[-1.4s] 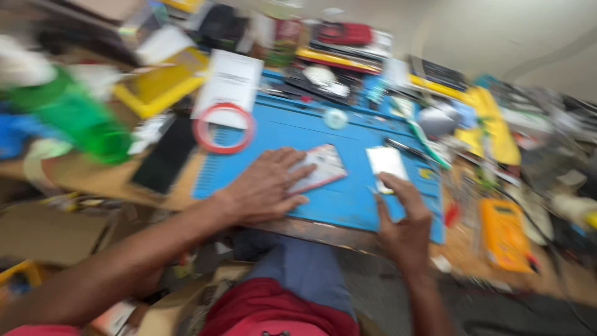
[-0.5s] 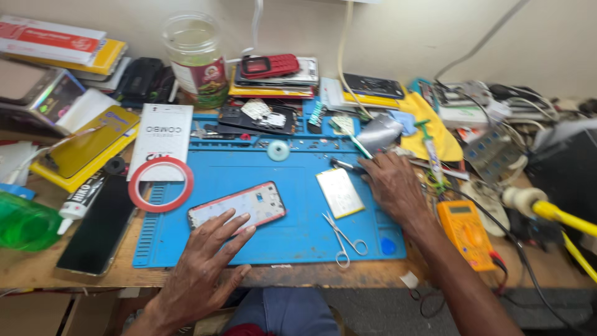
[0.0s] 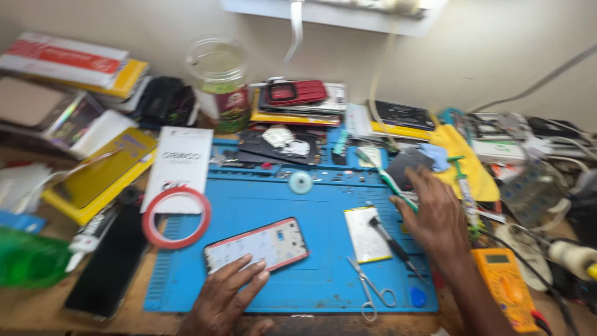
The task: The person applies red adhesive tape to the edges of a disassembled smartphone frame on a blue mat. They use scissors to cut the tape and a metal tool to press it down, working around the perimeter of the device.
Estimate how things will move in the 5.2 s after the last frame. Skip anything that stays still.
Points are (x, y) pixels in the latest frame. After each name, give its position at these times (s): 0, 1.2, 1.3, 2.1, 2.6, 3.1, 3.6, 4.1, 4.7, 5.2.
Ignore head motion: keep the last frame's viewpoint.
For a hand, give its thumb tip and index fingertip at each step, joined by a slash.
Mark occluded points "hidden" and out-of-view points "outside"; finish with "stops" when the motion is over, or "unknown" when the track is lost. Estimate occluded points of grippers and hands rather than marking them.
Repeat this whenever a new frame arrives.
red-edged smartphone frame: (257, 248) (259, 250) (260, 249) (248, 245) (262, 242) (241, 231) stops
dark reflective film sheet: (407, 166) (407, 166) (407, 166) (407, 166) (403, 170) (393, 208) (347, 177) (339, 174) (360, 186) (360, 186)
green and white toothbrush: (388, 180) (388, 180) (388, 180) (388, 180) (388, 180) (388, 180) (393, 192) (450, 152) (427, 180) (427, 180)
syringe with green plunger: (465, 191) (465, 191) (465, 191) (465, 191) (465, 191) (465, 191) (465, 191) (486, 189) hidden hidden
left hand: (270, 319)/(262, 274) (267, 311)/(268, 275) (267, 311)/(268, 273) (235, 321)/(219, 293) (284, 312)/(279, 278) (330, 269)/(322, 207) (333, 184)/(335, 166) (327, 186)/(325, 160) (351, 198)/(361, 170) outside
right hand: (396, 200)/(409, 175) (317, 162)/(314, 157) (315, 161)/(313, 156) (340, 167)/(337, 159) (401, 183)/(418, 151) (418, 189)/(414, 177) (407, 209)/(409, 174) (469, 201)/(479, 174) (473, 103)/(483, 81) outside

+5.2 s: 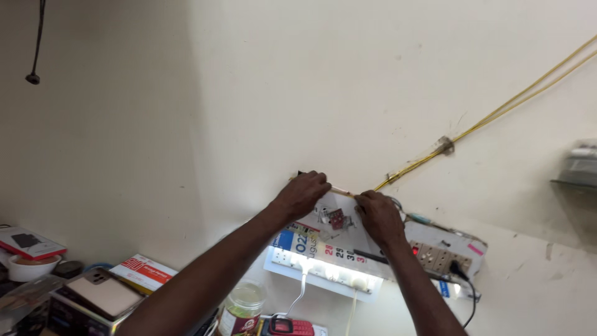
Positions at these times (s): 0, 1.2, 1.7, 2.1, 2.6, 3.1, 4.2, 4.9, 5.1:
small thin metal blade: hidden hidden (322, 290) outside outside outside outside outside outside
left hand: (323, 193)/(327, 191) (324, 163)/(327, 163) (319, 296)/(319, 296) outside outside outside outside stops
right hand: (357, 208)/(356, 199) (360, 193)/(363, 176) (327, 297)/(329, 289) outside outside outside outside outside outside

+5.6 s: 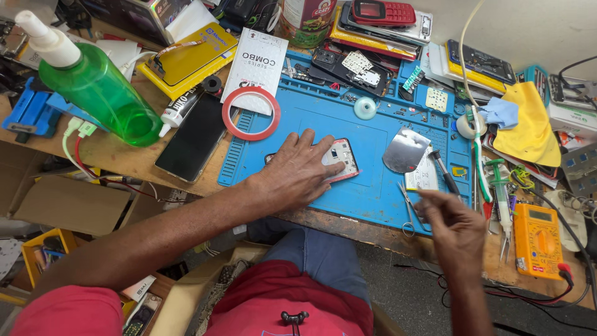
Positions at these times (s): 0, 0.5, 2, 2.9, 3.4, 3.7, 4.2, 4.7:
red-edged smartphone frame: (328, 162) (328, 163) (325, 175) (323, 172) (321, 172) (321, 174) (322, 176) (323, 180)
small thin metal blade: (416, 191) (388, 188) (361, 162) (346, 152) stops
left hand: (326, 186)/(339, 167) (327, 189)/(341, 165) (323, 196)/(332, 157) (324, 199)/(335, 152) (325, 199)/(334, 153) (323, 200)/(334, 156) (322, 202)/(331, 159) (323, 202)/(330, 160)
right hand: (424, 204)/(423, 193) (394, 191)/(396, 183) (366, 164)/(370, 156) (353, 156)/(352, 149) (350, 155)/(351, 148) (350, 152)/(351, 150) (349, 154)/(348, 153) (354, 156)/(348, 155)

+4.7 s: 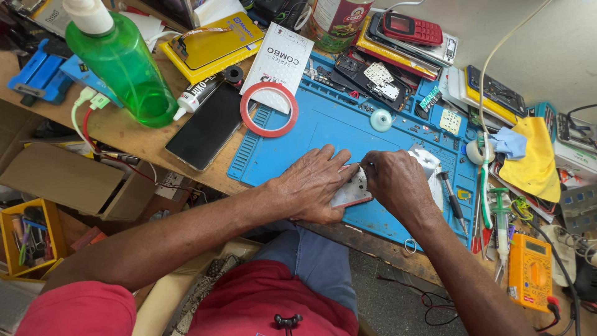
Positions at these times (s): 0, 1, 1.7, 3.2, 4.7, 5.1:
small thin metal blade: (362, 165) (362, 164) (375, 159) (370, 169) (359, 162) (359, 162)

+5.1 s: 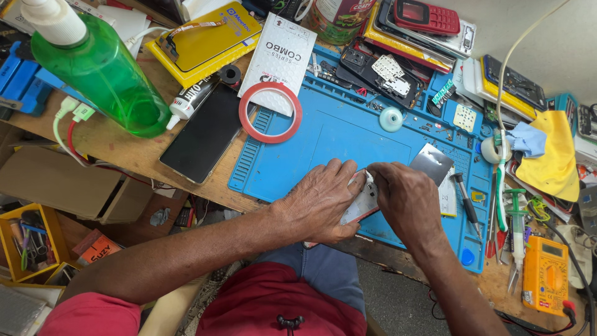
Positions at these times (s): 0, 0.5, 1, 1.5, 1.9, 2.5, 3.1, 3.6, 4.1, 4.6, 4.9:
small thin metal blade: (367, 172) (368, 172) (367, 171) (387, 170) (374, 176) (369, 175) (367, 176) (369, 176) (368, 178) (373, 178) (367, 175)
right hand: (375, 173)/(371, 168) (378, 175)/(371, 169) (386, 176)/(376, 176) (398, 177)/(384, 166) (381, 181)/(380, 176) (376, 187)/(377, 179) stops

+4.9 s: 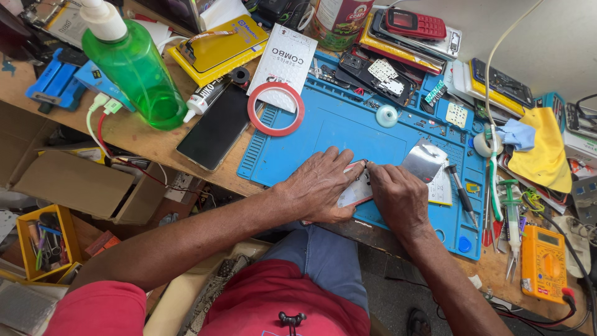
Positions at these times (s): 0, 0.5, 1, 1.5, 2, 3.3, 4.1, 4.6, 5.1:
red-edged smartphone frame: (353, 189) (342, 191) (332, 193) (336, 198) (333, 193) (348, 158) (368, 167) (354, 189) (358, 173)
small thin metal blade: (366, 163) (384, 159) (397, 157) (402, 158) (392, 169) (400, 202) (392, 175) (347, 164) (347, 173)
left hand: (348, 207)/(359, 161) (327, 118)/(306, 83) (357, 161)/(361, 153) (363, 162)/(363, 160) (369, 158)/(361, 159) (351, 185)/(355, 141) (353, 161)/(351, 138) (396, 232)/(397, 204) (311, 180)/(317, 152)
right hand: (373, 176)/(372, 167) (389, 171)/(392, 161) (401, 164)/(404, 157) (406, 164)/(408, 158) (391, 178)/(394, 169) (404, 206)/(403, 203) (402, 184)/(396, 181) (357, 160)/(355, 163) (356, 178)/(356, 167)

